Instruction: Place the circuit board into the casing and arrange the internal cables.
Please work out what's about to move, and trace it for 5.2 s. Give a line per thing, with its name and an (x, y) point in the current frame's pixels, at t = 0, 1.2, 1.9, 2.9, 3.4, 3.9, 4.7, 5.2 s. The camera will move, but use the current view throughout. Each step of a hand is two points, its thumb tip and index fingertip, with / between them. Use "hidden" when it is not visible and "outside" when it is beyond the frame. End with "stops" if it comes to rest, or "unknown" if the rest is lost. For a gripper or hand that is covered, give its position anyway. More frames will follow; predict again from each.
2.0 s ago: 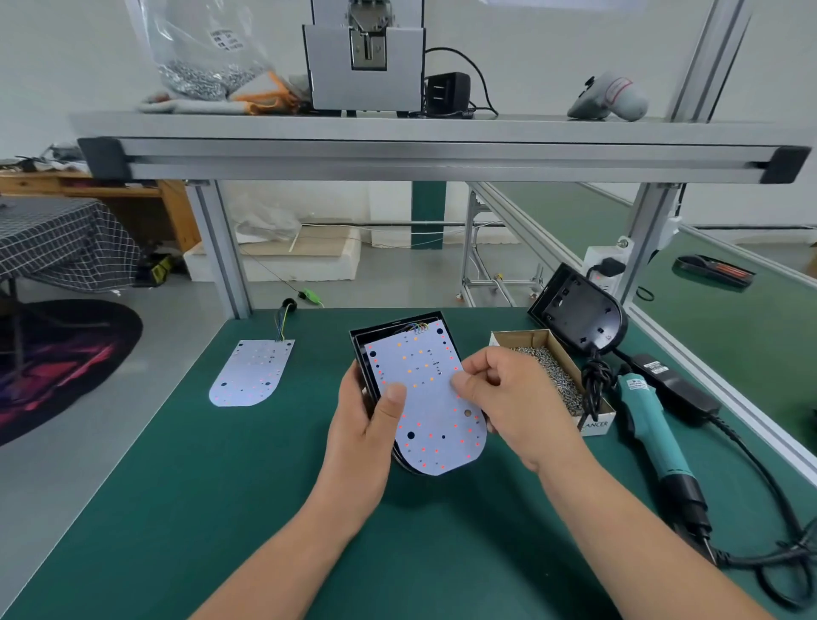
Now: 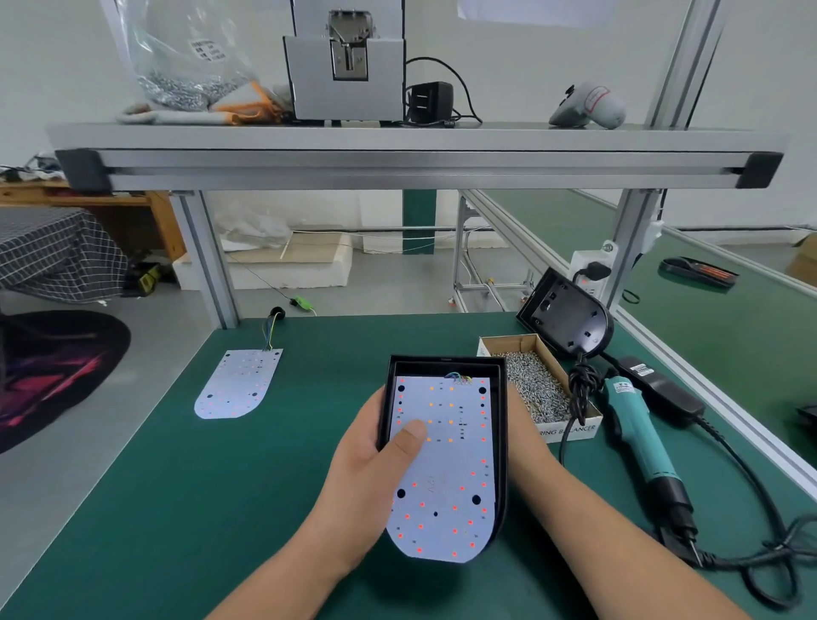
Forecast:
white LED circuit board: (442, 465) (418, 417) (407, 394) (401, 387) (408, 391) (434, 425) (436, 422) (426, 422)
black plastic casing: (446, 453) (418, 417) (404, 393) (403, 387) (407, 391) (436, 424) (431, 423) (428, 422)
black cable with white connector: hidden hidden hidden (471, 371) (421, 380) (373, 389) (371, 389) (369, 372)
left hand: (418, 426)/(428, 395) (412, 432)/(392, 360) (413, 428)/(396, 381) (409, 419)/(388, 367) (397, 408)/(399, 382) (381, 395)/(423, 409) (429, 431)/(428, 410) (417, 435)/(406, 403)
right hand: (475, 396)/(471, 403) (436, 395)/(442, 355) (418, 407)/(431, 373) (420, 439)/(408, 402) (456, 357)/(426, 379) (442, 401)/(425, 384) (468, 381)/(447, 366) (447, 383)/(450, 358)

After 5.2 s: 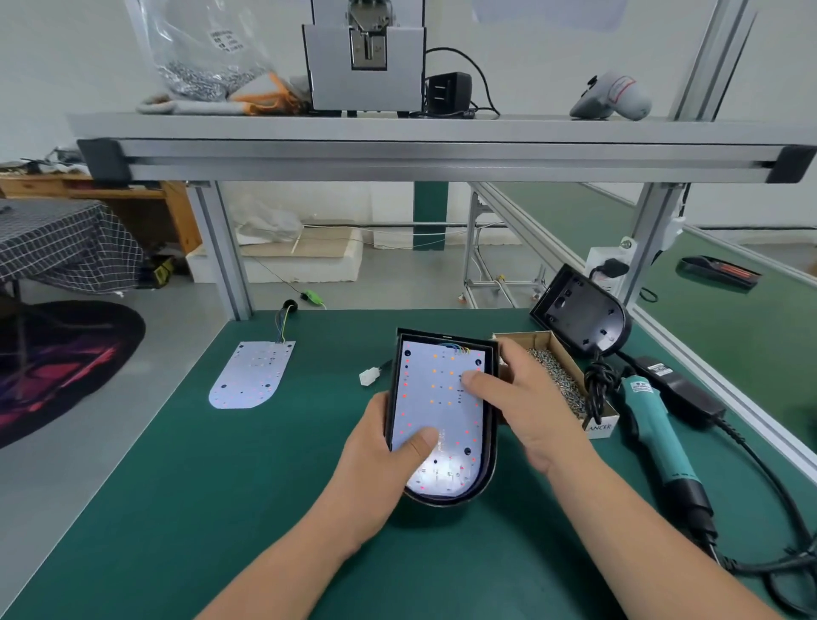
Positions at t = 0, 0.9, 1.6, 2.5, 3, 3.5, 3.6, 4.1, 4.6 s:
white LED circuit board: (439, 417) (421, 442) (423, 450) (399, 429) (409, 447) (419, 453) (419, 448) (420, 450) (411, 457)
black plastic casing: (442, 417) (419, 442) (419, 452) (395, 428) (408, 447) (417, 454) (417, 449) (417, 451) (411, 458)
black cable with white connector: (383, 366) (421, 351) (485, 363) (451, 346) (468, 353) (466, 352) stops
left hand: (431, 429)/(419, 397) (403, 396)/(400, 379) (405, 402)/(408, 389) (377, 387)/(400, 383) (400, 400)/(424, 395) (408, 403)/(421, 399) (404, 401)/(419, 394) (404, 403)/(416, 399) (397, 408)/(419, 405)
right hand: (461, 378)/(464, 353) (449, 369)/(440, 379) (448, 400)/(422, 393) (441, 413)/(445, 404) (443, 423)/(456, 431) (456, 433)/(457, 435) (454, 428)/(445, 430) (454, 421)/(435, 413) (448, 418)/(442, 419)

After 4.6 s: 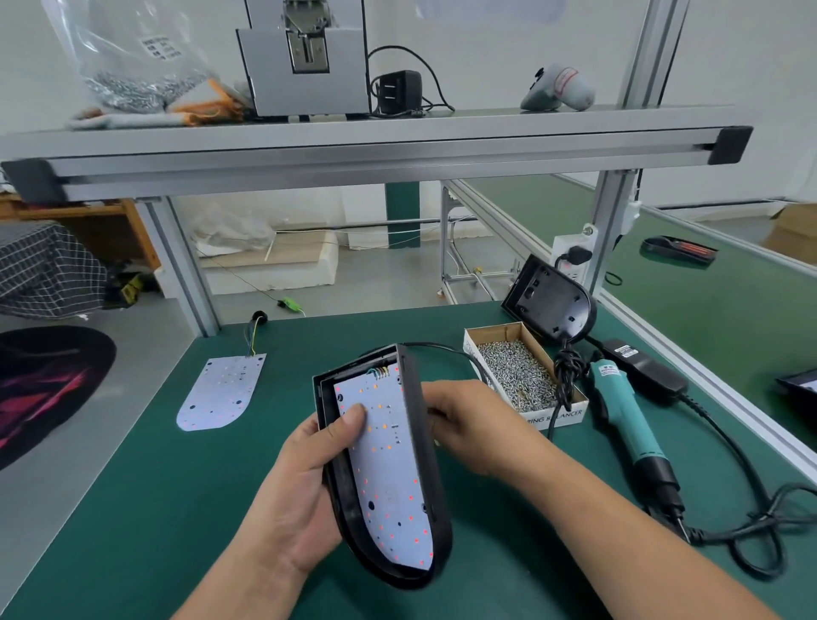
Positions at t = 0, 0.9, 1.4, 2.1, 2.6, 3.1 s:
white LED circuit board: (384, 463) (348, 459) (360, 456) (370, 461) hidden hidden
black plastic casing: (384, 464) (360, 459) (368, 459) (373, 464) (353, 477) (360, 480)
black cable with white connector: (434, 345) (421, 345) (426, 345) (416, 341) (401, 342) (397, 342)
left hand: (364, 415)/(387, 410) (356, 411)/(371, 406) (347, 402)/(380, 388) (362, 420)/(381, 402) (359, 427)/(378, 424) (364, 428)/(376, 425)
right hand: (421, 419)/(416, 421) (412, 384)/(415, 396) (399, 395)/(410, 409) (405, 395)/(417, 411) (388, 406)/(382, 381) (396, 392)/(382, 377)

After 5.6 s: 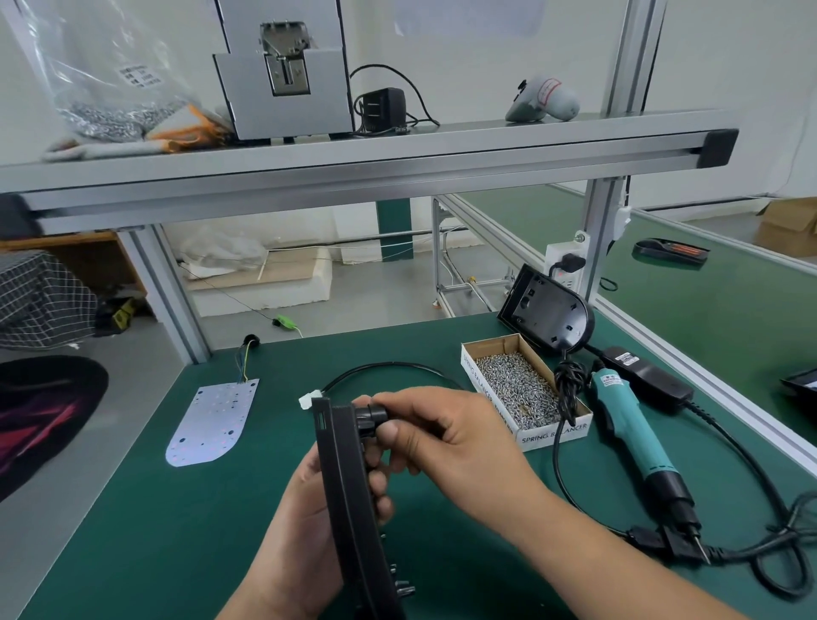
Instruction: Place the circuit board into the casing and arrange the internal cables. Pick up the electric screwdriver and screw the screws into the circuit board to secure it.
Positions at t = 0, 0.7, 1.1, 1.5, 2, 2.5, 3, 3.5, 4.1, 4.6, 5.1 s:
white LED circuit board: hidden (401, 490) (400, 502) (392, 508) (398, 505) (408, 515) (419, 520) (430, 534) (427, 537) (418, 536) (437, 563)
black plastic casing: (355, 509) (396, 497) (391, 513) (375, 520) (385, 516) (401, 524) (412, 527) (424, 542) (421, 547) (410, 548) (459, 593)
teal electric screwdriver: (645, 447) (645, 447) (645, 447) (645, 447) (645, 447) (645, 447) (645, 447) (645, 447) (645, 447) (646, 449) (712, 385)
black cable with white connector: (396, 364) (396, 345) stops
left hand: (377, 473)/(379, 447) (368, 441)/(367, 412) (374, 440)/(370, 416) (379, 442)/(370, 418) (383, 445)/(373, 418) (386, 449)/(380, 428) (395, 457)/(389, 431) (406, 481)/(389, 451) (402, 474)/(377, 423) (401, 463)/(371, 415) (383, 426)/(365, 397)
right hand: (385, 423)/(363, 411) (428, 370)/(410, 407) (399, 389)/(455, 415) (401, 392)/(454, 413) (404, 387)/(448, 423) (405, 386)/(455, 422) (408, 397)/(453, 435) (454, 376)/(452, 390) (568, 370)/(567, 378) (614, 457)/(647, 450) (706, 375)/(671, 372)

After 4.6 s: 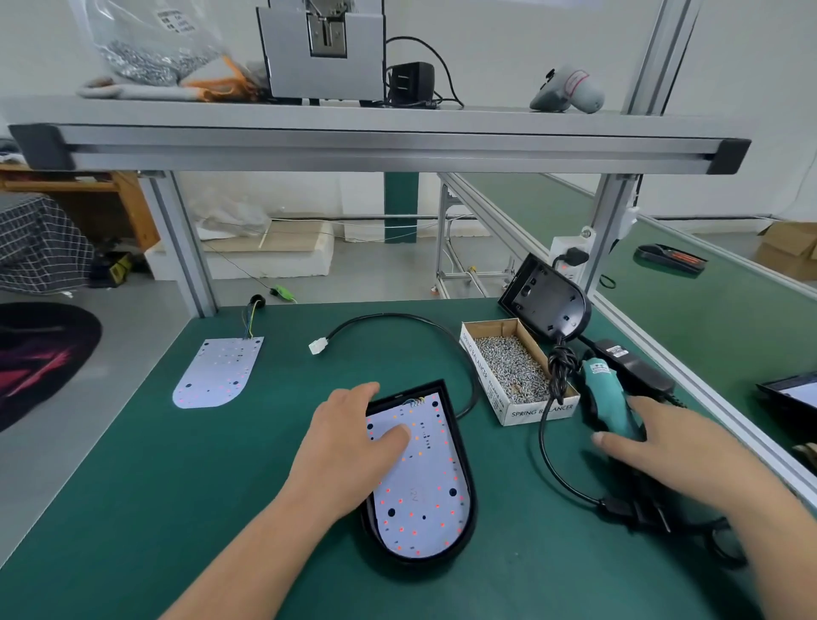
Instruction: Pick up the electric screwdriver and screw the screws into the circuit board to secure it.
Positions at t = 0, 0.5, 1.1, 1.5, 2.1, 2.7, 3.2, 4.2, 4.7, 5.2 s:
teal electric screwdriver: (625, 428) (694, 372) (680, 375) (684, 376) (678, 377) (649, 377) (553, 320) (554, 346) (566, 354) (564, 353)
small silver screw: hidden hidden hidden hidden hidden (397, 384) (400, 413) (421, 417) (440, 432) (441, 434)
left hand: (398, 422)/(373, 377) (386, 385)/(370, 358) (529, 367)/(536, 374) (532, 392)/(538, 395) (530, 369)/(530, 374) (403, 378)/(404, 381) (404, 412)/(415, 414) (423, 428)/(429, 429) (430, 445)/(440, 448) (435, 448)/(441, 450)
right hand: (595, 436)/(625, 432) (689, 366)/(658, 362) (650, 348)/(656, 359) (652, 356)/(659, 364) (641, 357)/(649, 360) (662, 339)/(621, 354) (554, 272)/(544, 291) (550, 302)/(543, 307) (554, 313)/(555, 321) (552, 315)/(553, 321)

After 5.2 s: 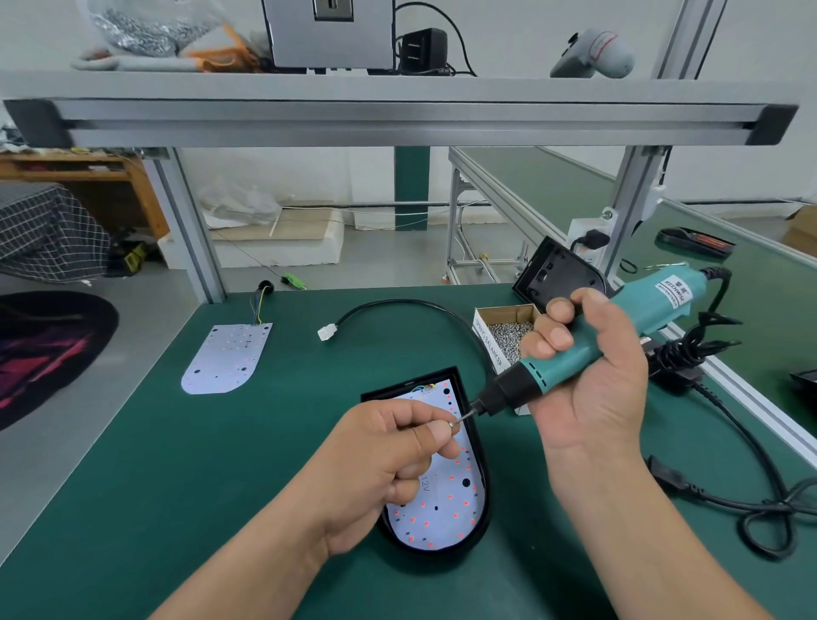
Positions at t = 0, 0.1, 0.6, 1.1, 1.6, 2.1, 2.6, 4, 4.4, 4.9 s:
teal electric screwdriver: (592, 337) (592, 337) (592, 337) (583, 343) (573, 352) (568, 351) (554, 350) (499, 376) (499, 376) (577, 359)
small silver screw: (454, 423) (455, 423) (455, 424) (451, 420) (452, 418) (449, 428) (454, 455) (455, 507) (455, 507) (447, 507)
left hand: (448, 437)/(454, 440) (442, 435)/(451, 439) (441, 435)/(447, 437) (439, 434)/(447, 427) (435, 427)/(447, 420) (385, 392)/(364, 383) (418, 424)/(367, 424) (412, 422)/(368, 416) (417, 422)/(364, 417) (391, 374)/(370, 392)
right hand: (575, 298)/(576, 304) (574, 299)/(574, 305) (572, 299)/(574, 306) (565, 299)/(568, 310) (564, 307)/(561, 320) (555, 308)/(554, 320) (529, 313)/(533, 323) (434, 398)/(445, 403) (438, 401)/(446, 404) (561, 318)/(554, 324)

